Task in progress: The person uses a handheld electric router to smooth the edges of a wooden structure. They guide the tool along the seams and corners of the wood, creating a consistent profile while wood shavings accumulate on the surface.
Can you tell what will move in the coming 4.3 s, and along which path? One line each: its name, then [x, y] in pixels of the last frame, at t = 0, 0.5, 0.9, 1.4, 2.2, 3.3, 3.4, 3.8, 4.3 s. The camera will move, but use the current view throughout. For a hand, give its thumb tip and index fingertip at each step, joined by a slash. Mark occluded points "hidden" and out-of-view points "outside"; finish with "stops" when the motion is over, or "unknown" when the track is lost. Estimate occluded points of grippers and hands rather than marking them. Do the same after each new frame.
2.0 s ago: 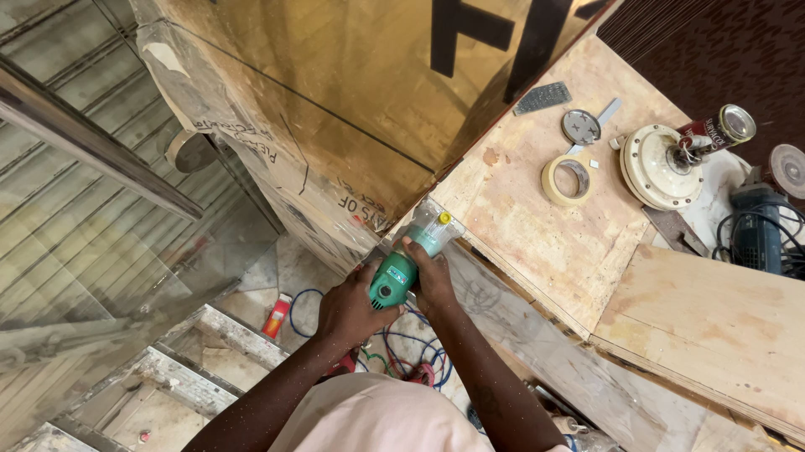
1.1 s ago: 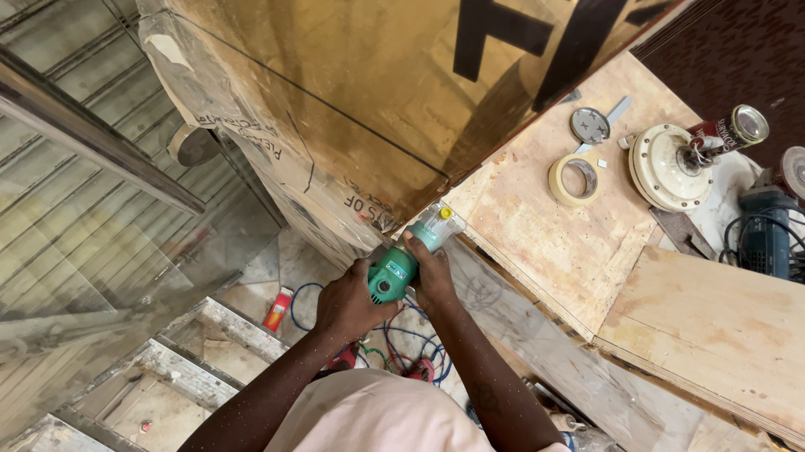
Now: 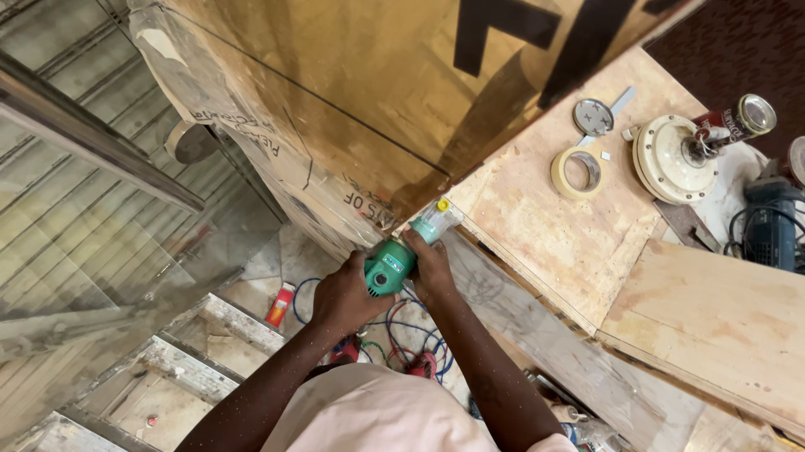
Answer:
green handheld electric router: [406, 250] [406, 244] [408, 246] [411, 250] [418, 261] [431, 271] stops
left hand: [394, 300]/[366, 253] [394, 297]/[368, 246] [394, 300]/[371, 247] [396, 304]/[370, 251] [401, 317]/[378, 267] [414, 327]/[393, 279] stops
right hand: [410, 229]/[405, 232] [406, 224]/[406, 228] [408, 228]/[408, 228] [411, 230]/[407, 230] [420, 242]/[419, 242] [434, 252]/[428, 252] [434, 253]/[428, 250] [429, 256]/[427, 254] [426, 255]/[428, 255]

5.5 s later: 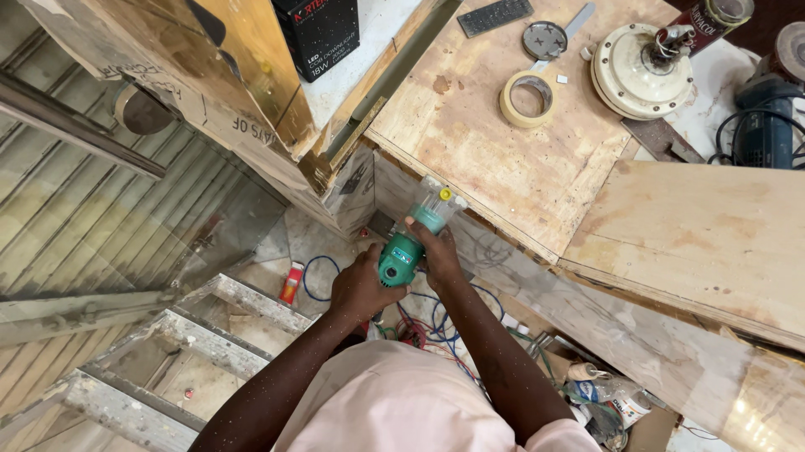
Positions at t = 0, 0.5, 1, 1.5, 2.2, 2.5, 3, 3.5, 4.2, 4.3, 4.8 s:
green handheld electric router: [415, 239] [416, 291] [524, 321] [534, 354] [535, 342] [533, 343] [532, 345] [530, 344] [516, 328] stops
left hand: [407, 293]/[382, 250] [407, 353]/[385, 300] [495, 388]/[482, 329] [427, 158]/[424, 179] [442, 178]/[433, 170] [456, 180]/[465, 175] [501, 212]/[504, 212] [495, 210]/[499, 209] [489, 206]/[501, 203] [486, 199]/[493, 194] [476, 210]/[500, 208]
right hand: [412, 220]/[417, 218] [411, 284]/[411, 272] [516, 318]/[533, 287] [544, 332]/[542, 316] [553, 321]/[550, 312] [554, 319]/[545, 314] [552, 325]/[546, 318] [550, 325]/[545, 320] [535, 307]/[530, 303] stops

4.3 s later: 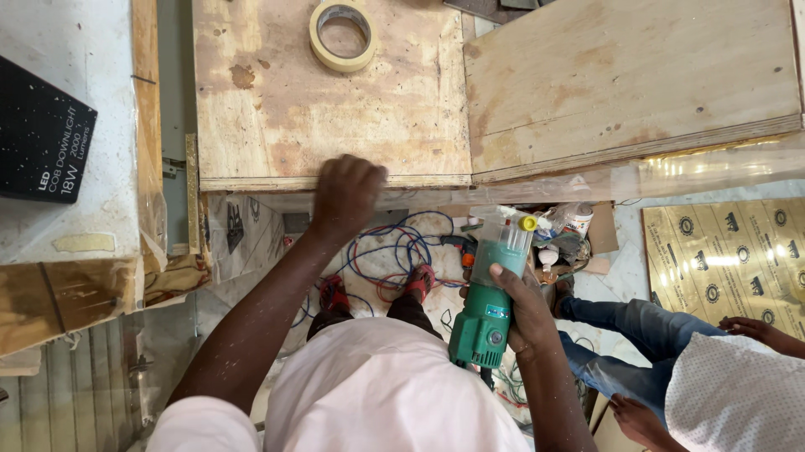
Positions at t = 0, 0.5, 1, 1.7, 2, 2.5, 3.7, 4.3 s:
green handheld electric router: [494, 291] [495, 290] [482, 281] [471, 268] [476, 260] [477, 248] [475, 253] [471, 255]
left hand: [376, 185]/[378, 176] [376, 204]/[395, 185] [434, 272]/[431, 265] [489, 307]/[455, 257] [499, 296]/[472, 257] [505, 283]/[469, 249] [498, 274]/[474, 250] [493, 277]/[464, 251]
right hand: [496, 268]/[488, 251] [493, 267]/[484, 254] [478, 257]/[466, 249] [465, 253]/[461, 235] [468, 243]/[466, 229] [470, 227]/[467, 216] [469, 228]/[458, 227] [463, 231]/[458, 225]

